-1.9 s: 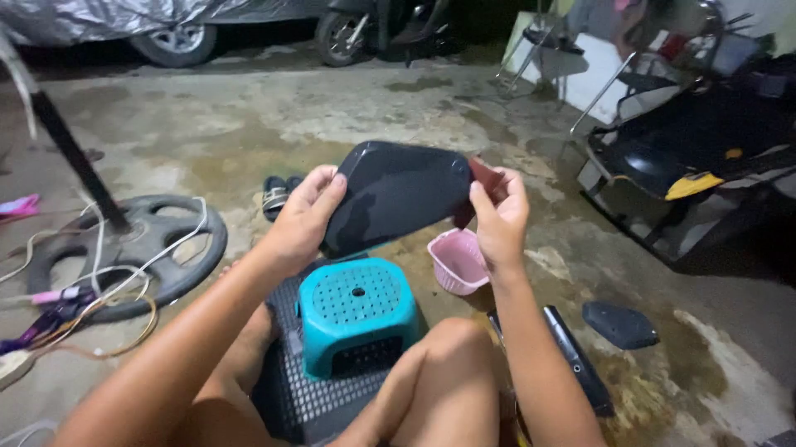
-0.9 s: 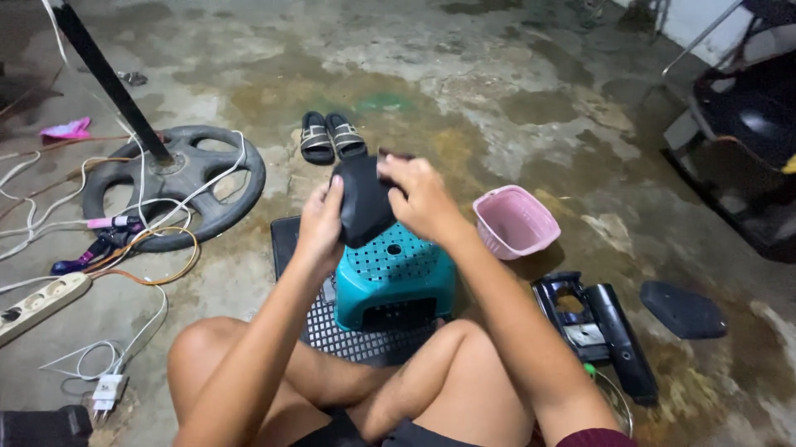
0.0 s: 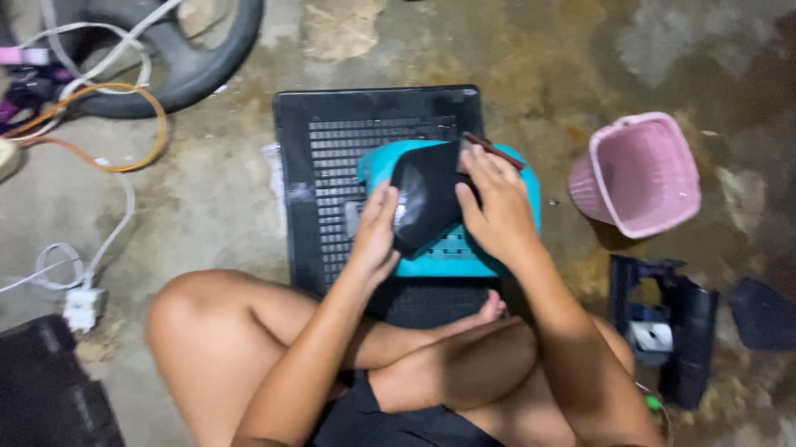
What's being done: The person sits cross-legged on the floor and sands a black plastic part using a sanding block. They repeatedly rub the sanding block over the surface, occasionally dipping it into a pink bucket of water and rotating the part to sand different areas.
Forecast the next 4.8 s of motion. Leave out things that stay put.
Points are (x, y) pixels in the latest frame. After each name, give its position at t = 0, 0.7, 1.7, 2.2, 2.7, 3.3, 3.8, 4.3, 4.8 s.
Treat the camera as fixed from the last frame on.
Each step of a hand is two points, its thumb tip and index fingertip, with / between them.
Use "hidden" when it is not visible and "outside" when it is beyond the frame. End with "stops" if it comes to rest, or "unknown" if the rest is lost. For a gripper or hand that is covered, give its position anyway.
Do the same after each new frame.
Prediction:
black plastic cover panel: (429, 192) (447, 194) (435, 196) (429, 198) (440, 182) (430, 191) (441, 189) (445, 219) (444, 226)
reddish-brown sandpaper block: (488, 151) (504, 173) (500, 161) (474, 180) (424, 213) (475, 177) (401, 223) (470, 189) (495, 182)
left hand: (387, 190)/(395, 179) (411, 190)/(417, 173) (394, 197)/(400, 175) (392, 199)/(397, 176) (387, 199)/(393, 175) (366, 186)/(398, 171) (356, 193)/(397, 179) (367, 192)/(425, 189) (372, 191)/(430, 194)
right hand: (460, 187)/(461, 156) (473, 213)/(483, 178) (473, 187)/(482, 155) (437, 222)/(442, 189) (396, 260)/(391, 227) (424, 225)/(440, 185) (371, 287)/(372, 246) (432, 219)/(433, 196) (439, 215)/(458, 183)

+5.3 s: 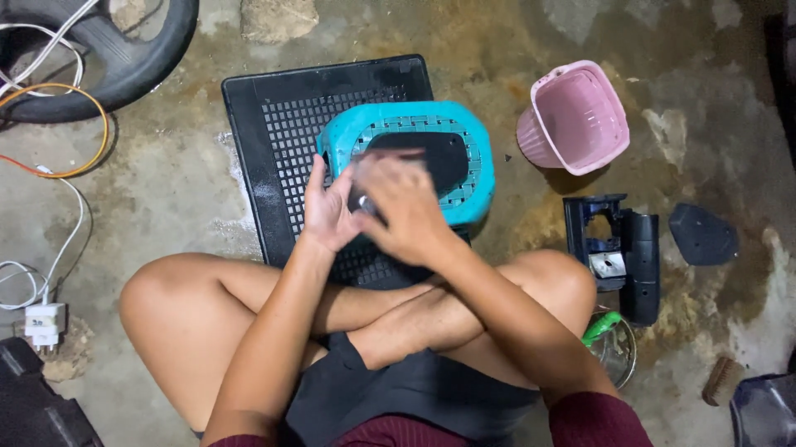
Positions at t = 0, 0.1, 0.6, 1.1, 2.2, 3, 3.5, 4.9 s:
black plastic cover panel: (414, 161) (416, 163) (389, 179) (400, 168) (395, 171) (396, 163) (387, 176) (397, 169)
reddish-brown sandpaper block: (389, 158) (392, 152) (431, 131) (386, 175) (441, 150) (405, 140) (419, 117) (462, 136)
left hand: (316, 153)/(372, 149) (317, 154)/(375, 149) (311, 158)/(367, 148) (304, 163)/(360, 153) (325, 156)/(363, 146) (325, 160)/(355, 152) (357, 173)/(362, 149) (356, 174)/(362, 154)
right hand: (351, 218)/(354, 177) (360, 201)/(356, 176) (386, 168)/(399, 133) (343, 245)/(347, 194) (385, 192)/(413, 157) (358, 189)/(365, 150) (382, 146)/(386, 123) (406, 152)/(432, 133)

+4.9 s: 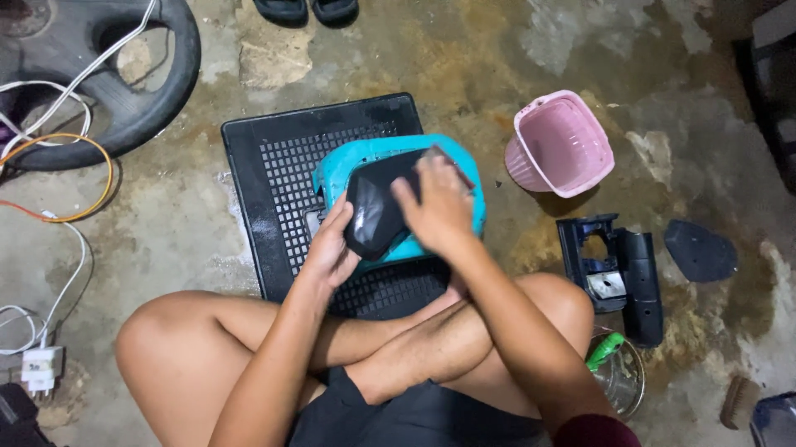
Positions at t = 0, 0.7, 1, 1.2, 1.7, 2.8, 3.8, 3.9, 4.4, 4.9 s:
black plastic cover panel: (389, 199) (392, 201) (391, 201) (389, 203) (390, 201) (391, 191) (373, 193) (383, 190) stops
reddish-brown sandpaper block: (449, 165) (451, 179) (454, 176) (447, 180) (460, 177) (457, 137) (428, 122) (453, 122) (483, 150) (486, 157)
left hand: (349, 205)/(356, 185) (348, 207)/(355, 188) (349, 208)/(354, 190) (349, 207)/(355, 189) (349, 207)/(353, 188) (341, 197)/(347, 183) (335, 201)/(344, 211) (336, 201)/(343, 213) (327, 198)/(345, 207) (351, 212)/(326, 173)
right hand: (396, 182)/(421, 163) (388, 200)/(424, 173) (394, 195)/(426, 170) (382, 209)/(419, 177) (399, 190)/(438, 166) (463, 168)/(448, 139) (419, 165)/(410, 129) (454, 149)/(445, 122) (508, 136)/(505, 131) (485, 146)/(493, 129)

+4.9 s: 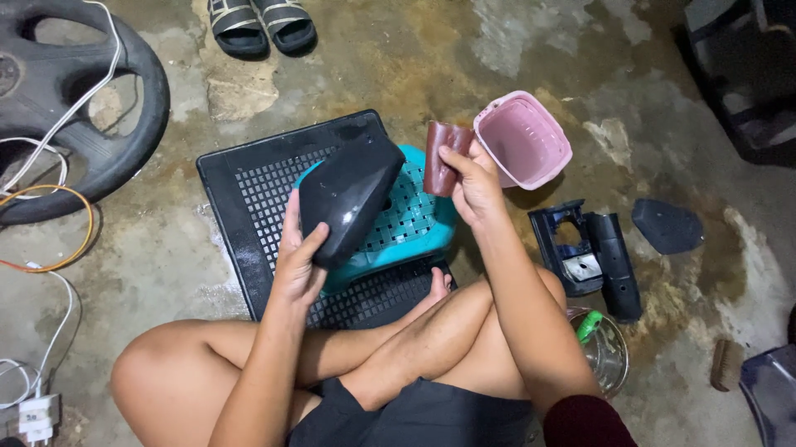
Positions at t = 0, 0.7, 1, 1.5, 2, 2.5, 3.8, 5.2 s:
black plastic cover panel: (350, 195) (355, 194) (356, 206) (364, 211) (366, 198) (360, 191) (365, 190) (340, 212)
reddish-brown sandpaper block: (445, 158) (399, 148) (373, 175) (371, 173) (408, 141) (460, 147) (427, 163) (375, 174)
left hand: (324, 223)/(297, 190) (358, 241)/(346, 210) (358, 239)/(350, 206) (363, 239)/(344, 202) (360, 234)/(332, 196) (353, 235)/(326, 204) (352, 234)/(315, 192) (341, 245)/(317, 197)
right hand: (442, 148)/(448, 131) (403, 170)/(388, 157) (380, 204)/(355, 191) (350, 244)/(349, 189) (406, 162)/(396, 145) (471, 134)/(473, 128) (421, 163)/(423, 145) (385, 231)/(367, 206)

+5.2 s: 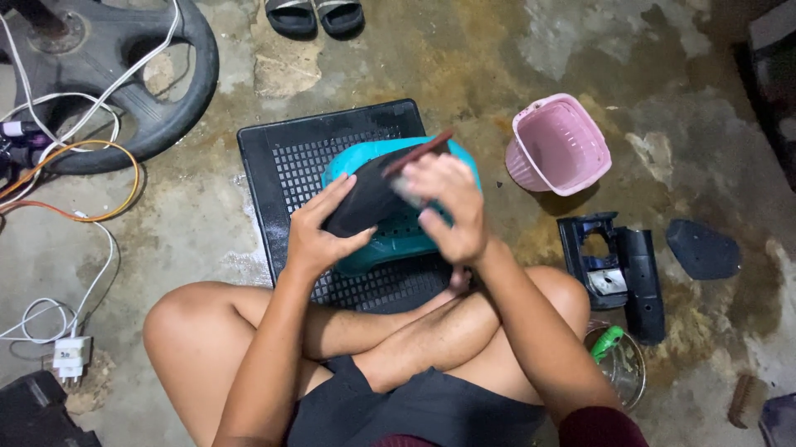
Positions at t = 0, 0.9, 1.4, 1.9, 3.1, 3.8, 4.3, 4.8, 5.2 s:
reddish-brown sandpaper block: (417, 158) (472, 150) (476, 161) (459, 161) (438, 171) (439, 174) (447, 188) (422, 155) (396, 178)
left hand: (373, 226)/(355, 175) (378, 226)/(356, 175) (375, 221)/(354, 172) (383, 221)/(358, 174) (383, 227)/(378, 188) (385, 226)/(381, 189) (389, 231)/(380, 185) (368, 231)/(332, 190) (378, 215)/(348, 178)
right hand: (420, 215)/(404, 189) (491, 142)/(491, 135) (474, 160)/(486, 128) (461, 164)/(470, 158) (439, 204)/(423, 172) (434, 189)/(433, 177) (457, 204)/(442, 198) (439, 189)/(412, 162) (409, 209)/(375, 188)

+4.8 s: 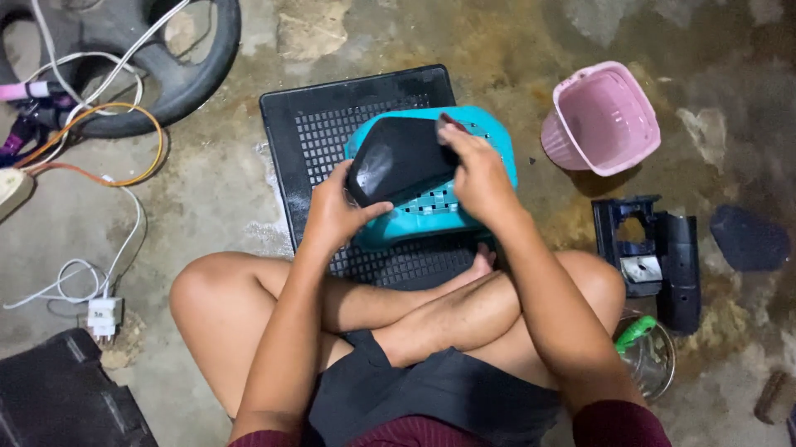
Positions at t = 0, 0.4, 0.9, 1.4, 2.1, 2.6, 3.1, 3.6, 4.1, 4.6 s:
black plastic cover panel: (402, 159) (398, 148) (399, 149) (415, 142) (405, 157) (398, 149) (407, 140) (433, 121) (431, 125) (425, 131)
reddish-brown sandpaper block: (450, 125) (422, 149) (418, 122) (410, 132) (447, 107) (439, 114) (504, 126) (595, 91) (579, 133) (630, 108)
left hand: (389, 204)/(353, 159) (400, 188)/(370, 148) (405, 193)/(375, 152) (406, 208)/(385, 166) (413, 202)/(395, 158) (400, 194)/(391, 165) (393, 184)/(379, 151) (414, 167)/(408, 138) (414, 168)/(408, 140) (408, 172)/(400, 144)
right hand: (467, 163)/(440, 132) (433, 183)/(399, 160) (403, 166)/(387, 139) (389, 204)/(375, 152) (436, 139)/(435, 108) (436, 143)/(427, 119) (505, 113)/(515, 96) (588, 94)/(594, 79) (573, 143)/(568, 138) (614, 119)/(626, 116)

